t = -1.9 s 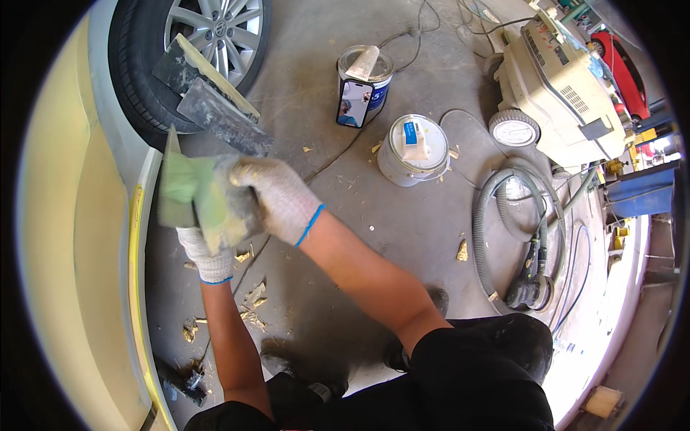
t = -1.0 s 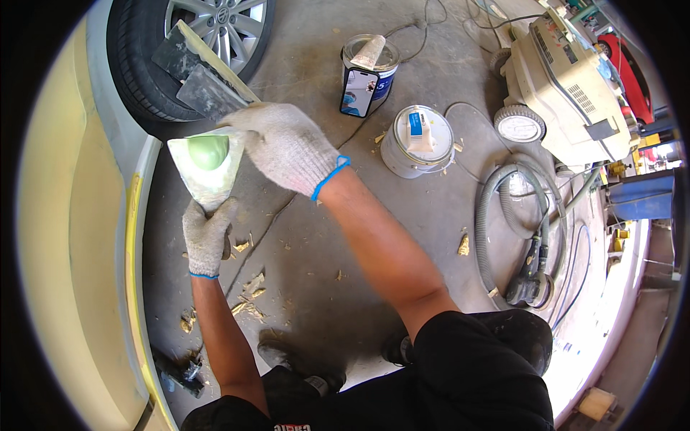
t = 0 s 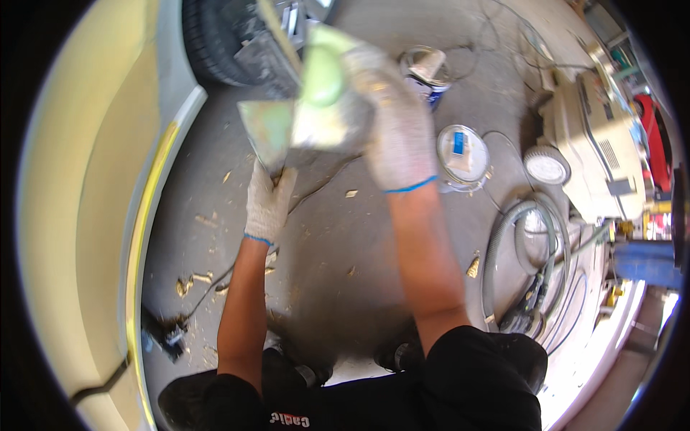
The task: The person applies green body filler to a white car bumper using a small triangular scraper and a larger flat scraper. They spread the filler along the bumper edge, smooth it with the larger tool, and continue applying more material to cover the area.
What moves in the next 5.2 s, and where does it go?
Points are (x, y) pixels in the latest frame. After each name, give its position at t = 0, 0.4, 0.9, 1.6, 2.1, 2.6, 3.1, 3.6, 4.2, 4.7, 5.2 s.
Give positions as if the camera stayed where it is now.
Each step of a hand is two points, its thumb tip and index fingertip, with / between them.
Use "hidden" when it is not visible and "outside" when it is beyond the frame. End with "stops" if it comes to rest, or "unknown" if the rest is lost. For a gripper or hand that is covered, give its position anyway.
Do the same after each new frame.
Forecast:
triangular putty knife with wooden handle: (270, 138) (277, 128) (261, 122) (233, 114) (264, 131) (266, 124) (263, 125) (241, 108) (275, 125) (290, 96) (339, 19)
small rectangular metal scraper: (332, 92) (312, 93) (269, 91) (286, 143) (361, 77) (307, 59) (267, 85) (310, 130) (374, 52) (370, 131) (301, 140)
left hand: (293, 170)/(281, 151) (292, 170)/(282, 153) (291, 166)/(285, 136) (260, 153)/(236, 118) (291, 171)/(280, 148) (286, 164)/(276, 142) (287, 168)/(279, 140) (263, 151)/(240, 115) (297, 174)/(290, 166) (316, 136)/(312, 117) (125, 235)/(107, 207)
right hand: (367, 79)/(350, 64) (320, 95)/(299, 84) (291, 138)/(266, 111) (313, 125)/(300, 114) (385, 75)/(375, 54) (352, 82)/(335, 56) (316, 115)/(287, 91) (331, 114)/(322, 101) (403, 60)/(383, 43) (391, 124)/(372, 119) (332, 125)/(309, 115)

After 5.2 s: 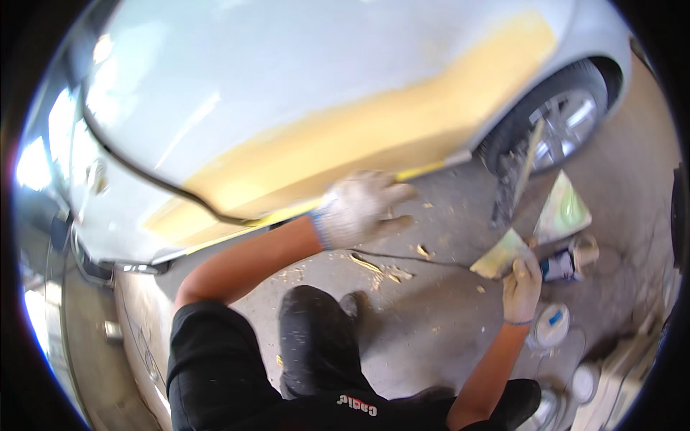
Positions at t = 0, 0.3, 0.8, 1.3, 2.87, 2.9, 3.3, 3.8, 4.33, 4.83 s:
triangular putty knife with wooden handle: (561, 215) (518, 225) (482, 239) (444, 240) (287, 209) (294, 205) (334, 260) (265, 195) (139, 165) (141, 174)
small rectangular metal scraper: (500, 256) (475, 281) (445, 300) (420, 310) (242, 275) (248, 278) (309, 291) (375, 251) (426, 157) (433, 154)
white car front door: (113, 210) (92, 204) hidden hidden hidden hidden hidden hidden hidden hidden
left hand: (404, 220)/(407, 197) (123, 163)/(96, 153) (384, 225)/(377, 189) (347, 321)/(344, 302) (259, 254)/(305, 238) (266, 258)/(310, 243) (314, 257)/(324, 237) (268, 243)/(272, 227) (164, 169)/(157, 159) (164, 169)/(155, 163)
right hand: (518, 264)/(513, 249) (483, 277)/(477, 266) (457, 301)/(453, 286) (429, 302)/(419, 292) (256, 286)/(262, 269) (258, 286)/(264, 271) (340, 289)/(344, 264) (388, 267)/(408, 242) (421, 171)/(432, 161) (417, 169)/(427, 155)

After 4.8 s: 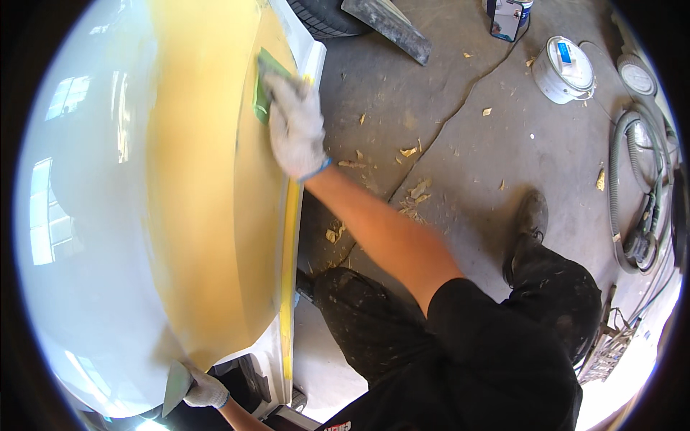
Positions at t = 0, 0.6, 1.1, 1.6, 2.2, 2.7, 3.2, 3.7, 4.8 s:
triangular putty knife with wooden handle: (178, 386) (180, 389) (181, 384) (182, 385) (181, 386) (178, 384) (181, 384) (185, 384) (181, 366)
small rectangular metal scraper: (274, 73) (283, 86) (277, 43) (263, 104) (265, 109) (278, 101) (268, 162) (260, 201) (262, 205)
left hand: (182, 363)/(174, 367) (187, 365)/(175, 371) (187, 362)/(175, 369) (187, 364)/(174, 369) (187, 363)/(174, 368) (185, 362)/(175, 367) (189, 357)/(192, 368) (188, 359)/(177, 366) (187, 356)/(188, 368)
right hand: (284, 102)/(271, 81) (287, 95)/(281, 87) (288, 68)/(286, 43) (259, 118)/(256, 109) (264, 122)/(249, 118) (283, 137)/(277, 116) (269, 168)/(270, 157) (268, 198)/(258, 195) (262, 234)/(250, 217)

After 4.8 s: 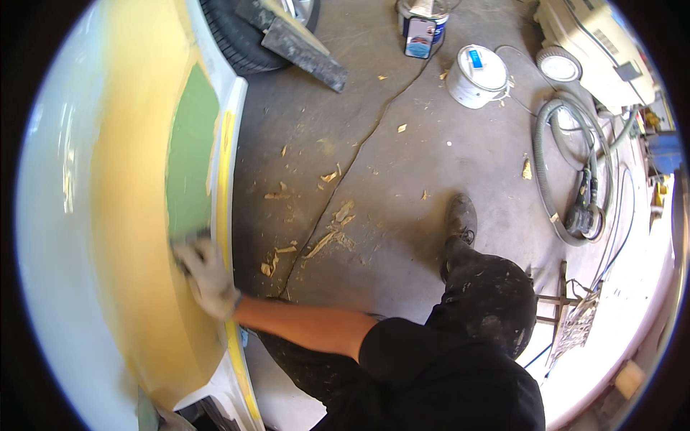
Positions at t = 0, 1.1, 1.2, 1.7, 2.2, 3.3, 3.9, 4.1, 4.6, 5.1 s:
triangular putty knife with wooden handle: (148, 413) (195, 251) (225, 219) (122, 194) (491, 79) (487, 65) (491, 61) stops
small rectangular metal scraper: (191, 241) (86, 45) hidden (641, 189) (463, 162) (510, 75) (477, 72) (487, 72) stops
smartphone: (419, 38) (419, 38) (419, 38) (419, 38) (419, 38) (419, 38) (419, 38) (419, 38) (410, 35) (404, 36)
left hand: (150, 401)/(154, 414) (222, 320)/(205, 286) (244, 354)/(220, 296) (151, 321)/(156, 273) (371, 154)/(370, 150) (390, 243)/(388, 238) (360, 205)/(354, 201) (337, 166)/(329, 166) (293, 69)/(276, 74) (297, 72)/(282, 75)

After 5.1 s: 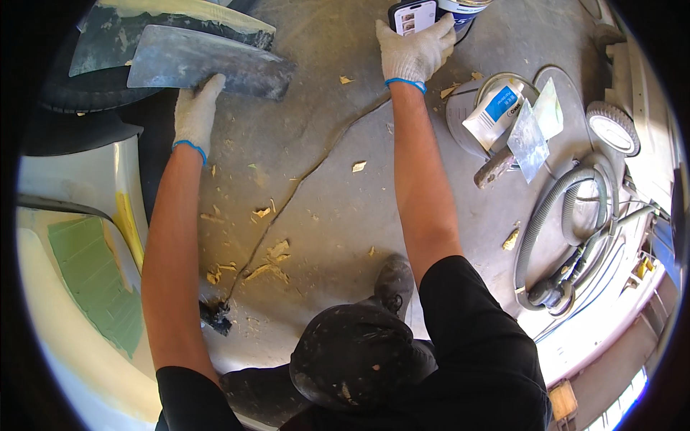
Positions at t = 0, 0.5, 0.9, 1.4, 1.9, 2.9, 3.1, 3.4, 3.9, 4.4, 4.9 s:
long flat dark metal scraper: (210, 64) (213, 61) (205, 77) (229, 206) (194, 265) (220, 327) (191, 380) outside outside (52, 308) (55, 307)
smartphone: (414, 18) (442, 29) (430, 20) (437, 18) (424, 41) stops
left hand: (218, 77)/(206, 72) (217, 72)/(216, 74) (211, 92)/(214, 94) (235, 225)/(240, 223) (217, 273)/(229, 267) (227, 333)/(226, 323) (191, 384)/(189, 372) (159, 428)/(150, 424) outside unknown
right hand: (384, 26)/(449, 20) (400, 24)/(463, 29) (396, 27)/(458, 30) (401, 19)/(465, 28) (330, 81)/(363, 57) (247, 317)/(241, 314) (217, 342)/(217, 339) (144, 411)/(134, 410) (141, 393)/(130, 391) (112, 257)/(86, 242) (113, 262)/(82, 247)

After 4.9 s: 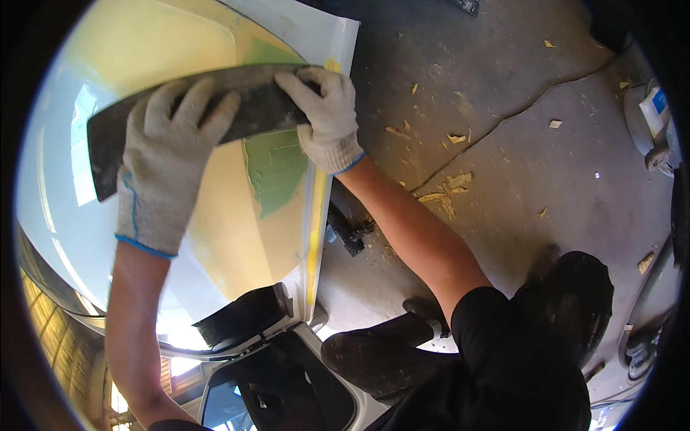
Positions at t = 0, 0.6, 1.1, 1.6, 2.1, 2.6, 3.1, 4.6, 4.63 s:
long flat dark metal scraper: (216, 108) (208, 76) (212, 76) (213, 60) (220, 91) (229, 109) (231, 125) (220, 82) (219, 86)
left hand: (195, 129)/(220, 91) (173, 101)/(212, 50) (180, 97)/(218, 51) (179, 76)/(231, 34) (202, 98)/(248, 60) (218, 108)/(252, 76) (215, 128)/(244, 97) (189, 87)/(235, 53) (191, 96)/(236, 61)
right hand: (305, 114)/(279, 80) (298, 88)/(267, 57) (299, 89)/(269, 58) (303, 89)/(277, 52) (312, 113)/(292, 79) (316, 127)/(297, 94) (311, 143)/(291, 112) (302, 114)/(277, 79) (303, 118)/(278, 83)

